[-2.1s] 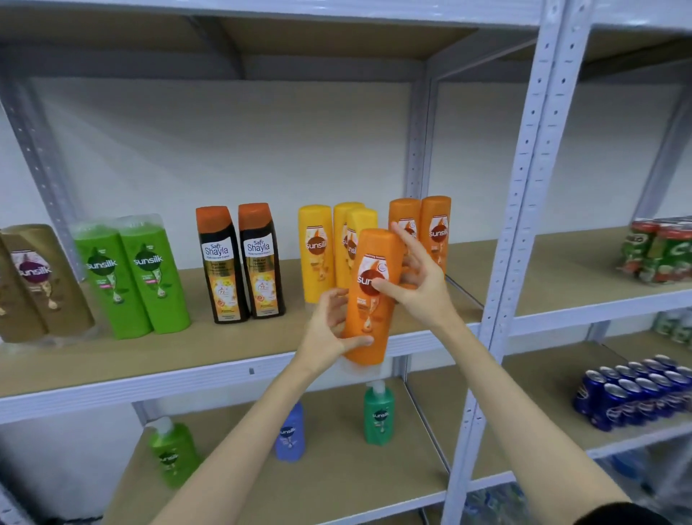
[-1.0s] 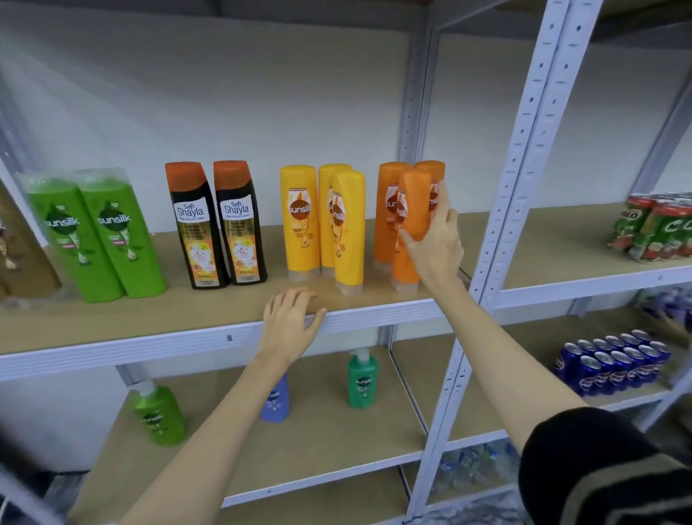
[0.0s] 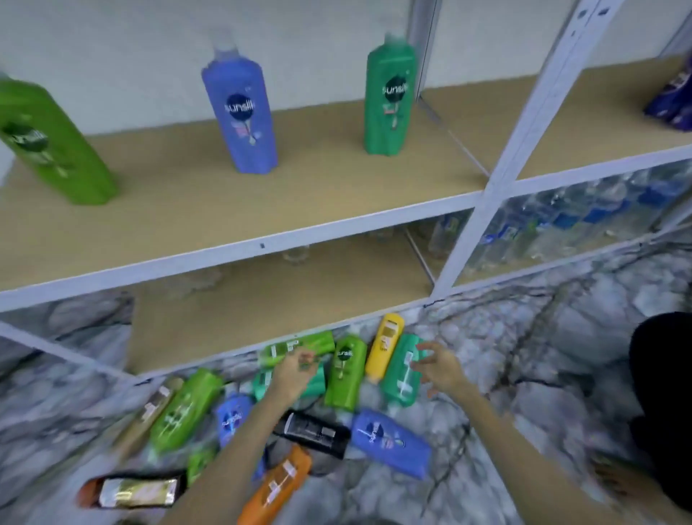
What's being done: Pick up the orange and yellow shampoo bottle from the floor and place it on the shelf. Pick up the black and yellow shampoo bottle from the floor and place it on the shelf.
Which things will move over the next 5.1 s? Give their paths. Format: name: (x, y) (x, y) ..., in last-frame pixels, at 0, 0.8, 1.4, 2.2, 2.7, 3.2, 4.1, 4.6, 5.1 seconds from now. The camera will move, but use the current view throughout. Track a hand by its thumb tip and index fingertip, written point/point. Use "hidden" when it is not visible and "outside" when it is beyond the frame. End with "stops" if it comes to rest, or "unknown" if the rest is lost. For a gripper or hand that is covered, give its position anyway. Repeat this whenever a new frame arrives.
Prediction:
black bottle with orange cap: (311, 432) (312, 434) (303, 407) (317, 353) (292, 161) hidden hidden hidden hidden
yellow Sunsilk bottle: (384, 346) (382, 349) (385, 345) (381, 346) (432, 186) hidden hidden hidden hidden
left hand: (313, 368)/(312, 361) (300, 415)/(262, 409) (311, 384)/(295, 361) (329, 332)/(321, 314) (330, 167)/(309, 104) unknown
right hand: (417, 373)/(420, 358) (376, 371)/(385, 349) (375, 360)/(387, 339) (369, 356)/(381, 322) (396, 218)/(431, 141) unknown

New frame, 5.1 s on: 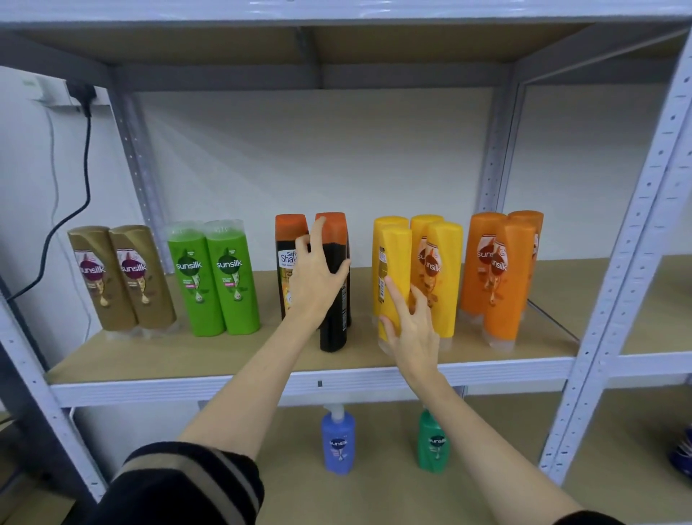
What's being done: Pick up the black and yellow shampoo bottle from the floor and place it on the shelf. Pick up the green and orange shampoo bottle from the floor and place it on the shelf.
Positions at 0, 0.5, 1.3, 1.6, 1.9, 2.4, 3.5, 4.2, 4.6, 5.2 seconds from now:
green Sunsilk bottle with clear cap: outside outside outside outside outside outside outside outside outside (283, 403)
orange Sunsilk bottle: outside outside outside outside outside outside outside outside outside (427, 427)
left hand: (348, 256)/(322, 219) (322, 308)/(304, 273) outside outside outside outside outside outside (256, 506)/(221, 463) (319, 367)/(282, 306)
right hand: (378, 321)/(387, 278) (385, 332)/(391, 290) outside outside outside outside outside outside (289, 508)/(294, 480) (414, 360)/(427, 336)

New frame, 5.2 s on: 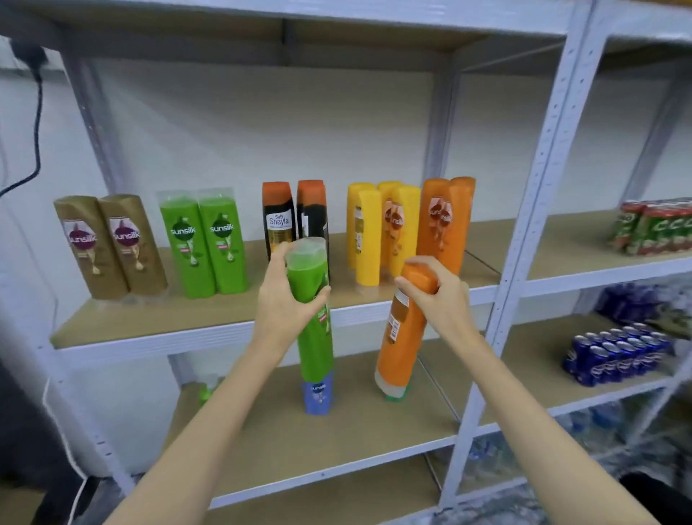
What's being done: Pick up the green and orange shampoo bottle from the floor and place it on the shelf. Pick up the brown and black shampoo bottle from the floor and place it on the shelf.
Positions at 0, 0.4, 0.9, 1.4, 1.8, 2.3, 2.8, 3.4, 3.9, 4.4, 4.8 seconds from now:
green Sunsilk bottle with clear cap: (311, 311) (384, 281) (396, 266) (382, 265) (333, 278) (206, 267) (228, 259) (240, 255) stops
orange Sunsilk bottle: (404, 330) (504, 274) (489, 230) (479, 230) (479, 232) (479, 232) (479, 232) (479, 232) (479, 232) hidden hidden
left hand: (330, 289)/(300, 245) (409, 256)/(380, 217) (429, 239)/(403, 205) (420, 234)/(394, 201) (365, 242)/(339, 208) (222, 233)/(185, 204) (228, 223)/(194, 198) (233, 252)/(183, 213) (218, 337)/(207, 322) outside outside
right hand: (398, 277)/(405, 261) (496, 223)/(499, 212) (484, 192)/(488, 180) (480, 198)/(491, 171) (390, 259)/(380, 243) (268, 315)/(265, 297) (267, 316)/(263, 302) (267, 317)/(263, 303) (246, 346)/(242, 332) (287, 509)/(281, 490) outside

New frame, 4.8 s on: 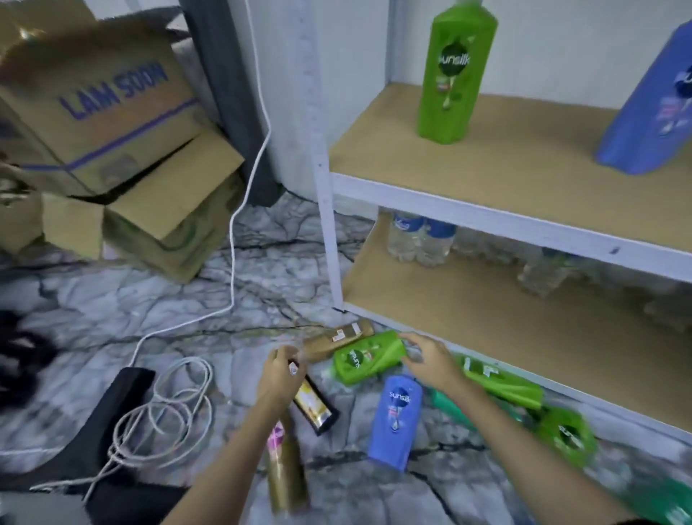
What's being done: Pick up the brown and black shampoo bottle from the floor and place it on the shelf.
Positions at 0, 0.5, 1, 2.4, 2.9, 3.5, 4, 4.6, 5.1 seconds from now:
brown Sunsilk bottle: (284, 465) (273, 463) (245, 445) outside hidden hidden hidden hidden hidden
black bottle with orange cap: (310, 401) (297, 396) (297, 396) outside hidden hidden hidden hidden hidden
left hand: (303, 364)/(295, 355) (290, 437)/(254, 405) (264, 424)/(234, 385) outside unknown
right hand: (403, 359)/(394, 337) (318, 404)/(310, 381) (300, 397)/(305, 367) (248, 3)/outside unknown

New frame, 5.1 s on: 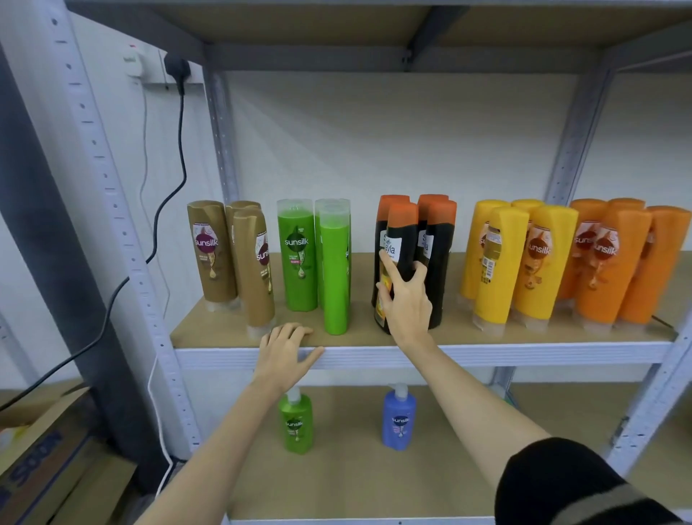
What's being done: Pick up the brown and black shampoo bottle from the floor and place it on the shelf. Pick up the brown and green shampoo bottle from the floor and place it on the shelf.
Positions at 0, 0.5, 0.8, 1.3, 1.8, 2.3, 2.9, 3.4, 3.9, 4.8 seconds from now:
left hand: (322, 347)/(310, 328) (327, 346)/(313, 338) (331, 424)/(320, 414) outside outside outside outside outside outside outside
right hand: (382, 285)/(383, 252) (398, 315)/(394, 272) (390, 423)/(376, 392) outside outside outside outside outside outside outside

